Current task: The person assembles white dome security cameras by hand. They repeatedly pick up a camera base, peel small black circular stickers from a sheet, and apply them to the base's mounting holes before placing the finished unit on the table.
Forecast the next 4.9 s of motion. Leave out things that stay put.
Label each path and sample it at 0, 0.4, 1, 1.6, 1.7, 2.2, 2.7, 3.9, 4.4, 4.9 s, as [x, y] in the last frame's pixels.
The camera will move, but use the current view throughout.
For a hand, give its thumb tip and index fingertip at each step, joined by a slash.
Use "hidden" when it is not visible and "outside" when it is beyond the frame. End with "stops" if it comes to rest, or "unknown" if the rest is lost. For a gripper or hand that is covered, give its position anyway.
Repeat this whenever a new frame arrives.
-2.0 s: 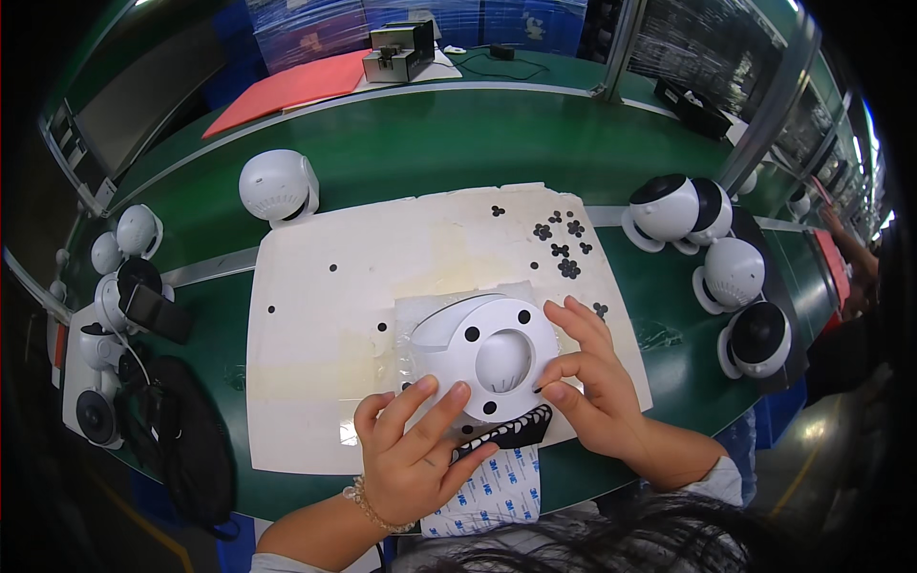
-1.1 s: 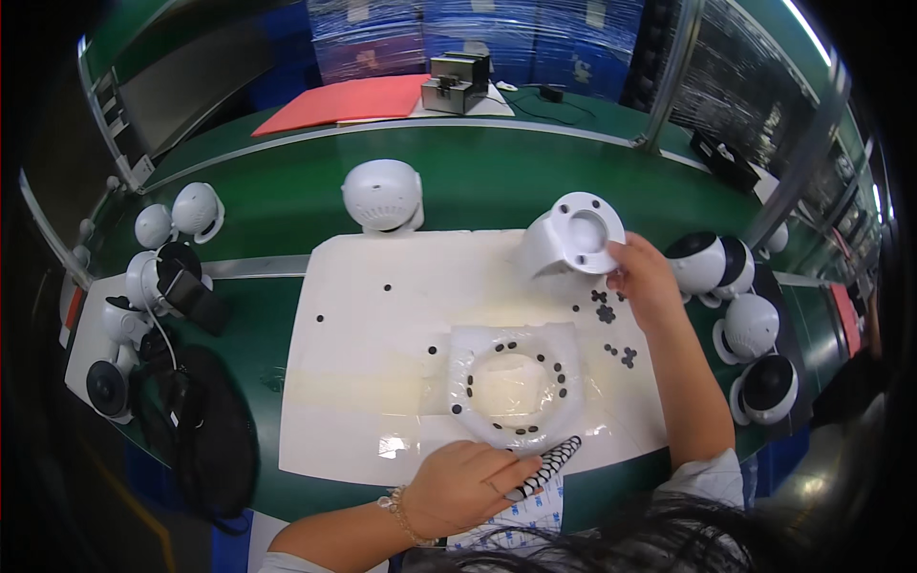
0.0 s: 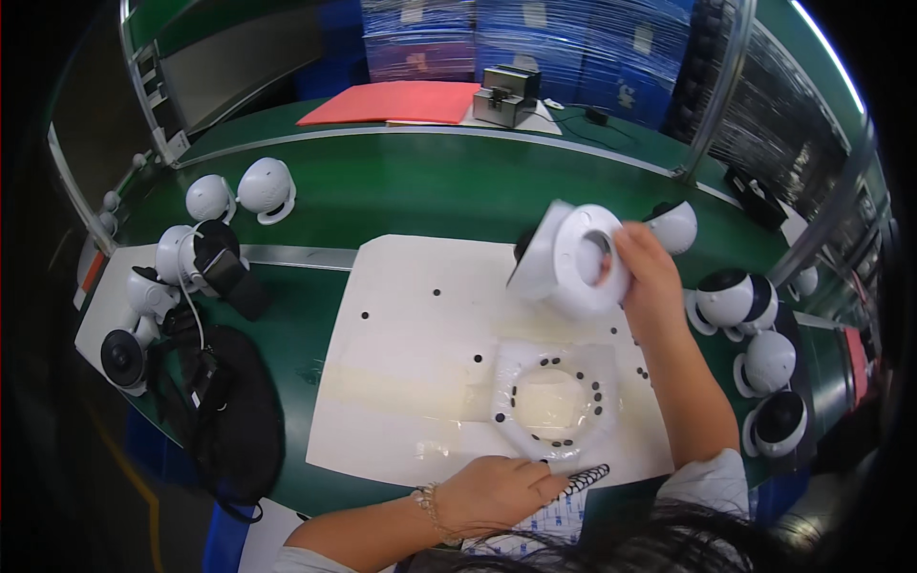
white dome camera: [569, 259] [579, 400] [583, 401] [583, 401] [583, 401] [583, 401] [583, 401] [578, 401] [578, 401] [586, 398]
black sticker sheet: [579, 481] [570, 470] [545, 475] [546, 479] [550, 478] [562, 474] [575, 479] [574, 472] [573, 472] [567, 471]
left hand: [535, 497]/[559, 481] [546, 480]/[540, 463] [544, 489]/[526, 481] [547, 488]/[527, 485] [548, 486]/[527, 485] [542, 485]/[533, 483] [544, 479]/[537, 473] [537, 483]/[543, 469] stops
right hand: [620, 232]/[605, 234] [631, 404]/[638, 379] [583, 485]/[591, 465] [583, 493]/[583, 481] [586, 499]/[590, 489] [576, 493]/[574, 474] [612, 455]/[630, 436] [590, 402]/[598, 347] [586, 409]/[581, 382] [596, 451]/[593, 445]

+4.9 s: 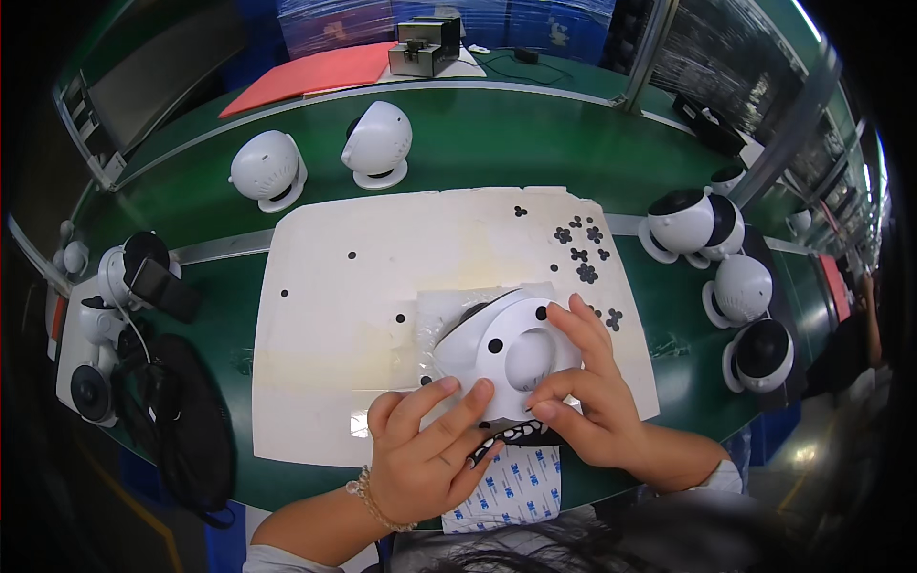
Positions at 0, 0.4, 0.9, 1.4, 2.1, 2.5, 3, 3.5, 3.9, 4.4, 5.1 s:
white dome camera: [504, 352] [504, 353] [509, 358] [514, 357] [524, 352] [521, 351] [604, 156] [637, 133] stops
white dome camera: [377, 143] [377, 143] [377, 143] [377, 143] [377, 143] [377, 143] [377, 143] [557, 139] [558, 174] [503, 356] [503, 356]
white dome camera: [268, 169] [268, 169] [268, 169] [268, 169] [268, 169] [268, 169] [268, 169] [268, 169] [268, 169] [268, 169] [693, 278]
black sticker sheet: [512, 435] [513, 435] [520, 436] [503, 451] [524, 435] [528, 433] [526, 436] [525, 439] [530, 442] stops
left hand: [479, 448]/[477, 434] [487, 443]/[470, 439] [487, 444]/[472, 437] [494, 457]/[478, 437] [488, 449]/[474, 429] [492, 447]/[478, 430] [501, 458]/[491, 431] [508, 466]/[512, 430] [508, 472]/[520, 443] [510, 477]/[520, 449] [513, 467]/[515, 443]
right hand: [537, 412]/[533, 404] [534, 414]/[530, 406] [534, 445]/[534, 414] [531, 458]/[536, 450] [574, 383]/[576, 375] [589, 375]/[591, 332] [594, 200]/[593, 192] [524, 190]/[541, 178] [575, 171]/[577, 164] [533, 221]/[539, 209] [678, 322]/[720, 248]

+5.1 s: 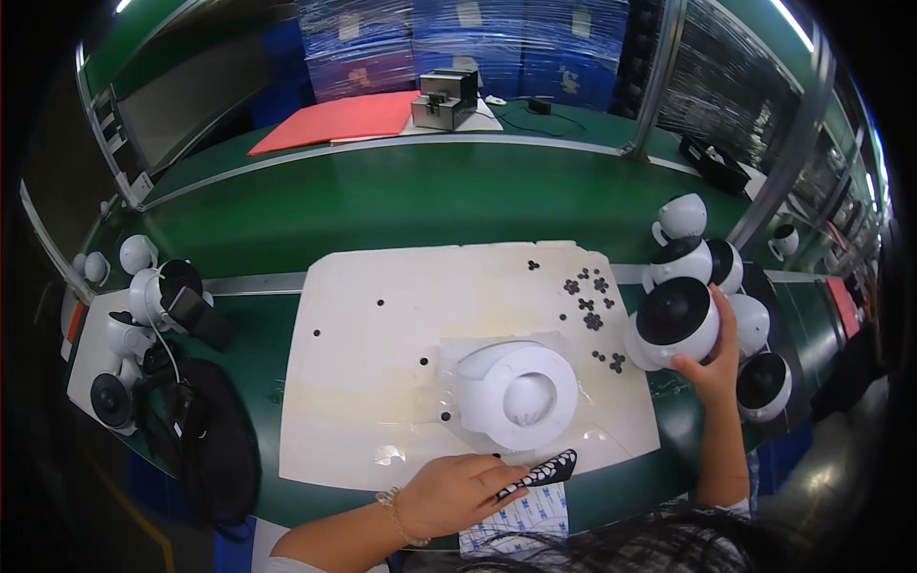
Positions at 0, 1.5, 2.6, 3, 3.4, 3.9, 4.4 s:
white dome camera: [673, 324] [697, 328] stops
black sticker sheet: [539, 474] [504, 476] [497, 478] [513, 471] [538, 458] stops
left hand: [521, 492]/[523, 471] [505, 490]/[491, 482] [505, 488]/[484, 489] [504, 492]/[486, 479] [502, 478]/[488, 464] stops
right hand: [675, 360]/[715, 289] [538, 480]/[532, 453] [533, 520]/[516, 517] [551, 480]/[563, 480] [568, 369]/[587, 304] [577, 378]/[581, 352] [523, 379]/[531, 312]

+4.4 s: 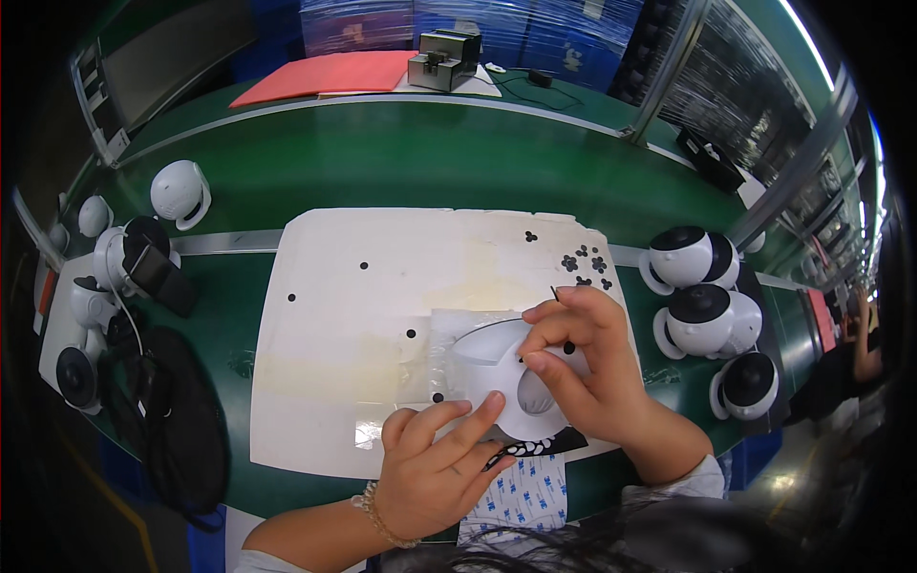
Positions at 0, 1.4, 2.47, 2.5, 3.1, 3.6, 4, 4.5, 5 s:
white dome camera: [516, 377] [518, 375] [525, 374] [525, 374] [522, 373] [592, 184] [628, 195] stops
white dome camera: [179, 193] [179, 193] [179, 193] [179, 193] [179, 193] [179, 193] [179, 193] [413, 188] [526, 368]
black sticker sheet: [536, 447] [531, 449] [544, 447] [544, 447] [547, 444] [552, 450] [546, 456] [556, 455] [547, 448]
left hand: [498, 467]/[491, 450] [502, 464]/[494, 448] [499, 462]/[494, 445] [499, 461]/[494, 445] [498, 459]/[491, 442] [511, 465]/[512, 447] [510, 479]/[519, 463] [522, 481]/[532, 462] [506, 468]/[498, 447]
right hand: [532, 361]/[551, 288] [539, 450]/[539, 417] [572, 414]/[569, 404] [570, 416]/[567, 406] [579, 408]/[573, 369] [576, 222]/[576, 214] [353, 246]/[348, 225] [465, 166]/[470, 162] [576, 356]/[582, 328]

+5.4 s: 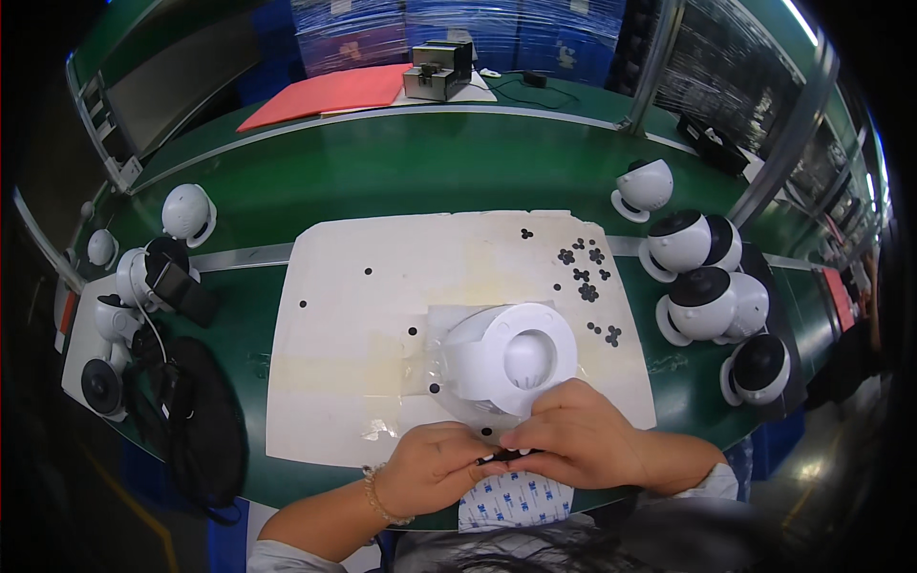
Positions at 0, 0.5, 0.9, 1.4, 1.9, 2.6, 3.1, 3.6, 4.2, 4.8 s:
black sticker sheet: [506, 456] [528, 441] [475, 450] [505, 448] [509, 449] [518, 452] [529, 433] stops
left hand: [501, 471]/[499, 456] [478, 450]/[482, 436] [486, 448]/[483, 430] [481, 459]/[474, 450] [482, 462]/[481, 451] [486, 464]/[484, 458] [489, 446]/[486, 435] stops
right hand: [520, 466]/[505, 440] [547, 473]/[545, 433] [528, 463]/[500, 446] [531, 462]/[518, 446] [539, 465]/[534, 427] [532, 480]/[515, 467] [570, 335]/[600, 263] [562, 340]/[577, 286] [525, 345]/[531, 269] [524, 360]/[516, 318]

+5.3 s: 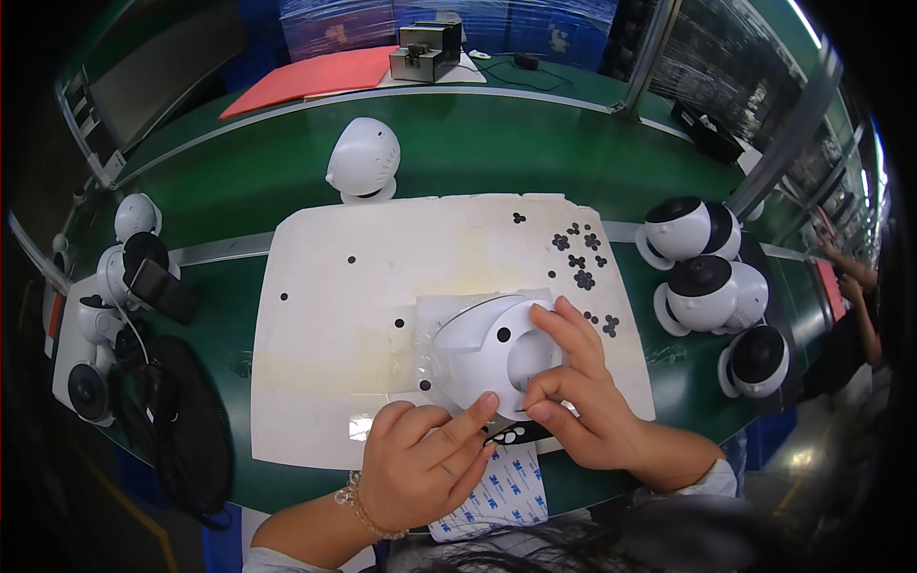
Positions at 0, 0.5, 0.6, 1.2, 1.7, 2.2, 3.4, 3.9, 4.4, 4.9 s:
white dome camera: [502, 357] [503, 357] [504, 357] [517, 360] [523, 356] [527, 351] [453, 139] [497, 145] stops
white dome camera: [364, 159] [364, 159] [364, 159] [364, 159] [364, 159] [364, 159] [364, 159] [580, 143] [518, 341] [508, 355]
black sticker sheet: [516, 433] [514, 433] [514, 432] [533, 451] [526, 431] [522, 429] [527, 443] [525, 451] [518, 451] [506, 460]
left hand: [479, 451]/[474, 437] [478, 448]/[474, 437] [478, 448]/[474, 437] [477, 470]/[484, 454] [479, 450]/[476, 439] [474, 448]/[470, 437] [484, 462]/[498, 443] [504, 472]/[503, 443] [502, 476]/[497, 443] [493, 474]/[490, 450]
right hand: [530, 411]/[531, 402] [535, 413]/[531, 403] [546, 415]/[537, 406] [532, 463]/[536, 432] [573, 411]/[572, 395] [564, 396]/[558, 387] [471, 204]/[462, 195] [563, 184]/[569, 175] [558, 280]/[539, 272] [530, 476]/[528, 448]

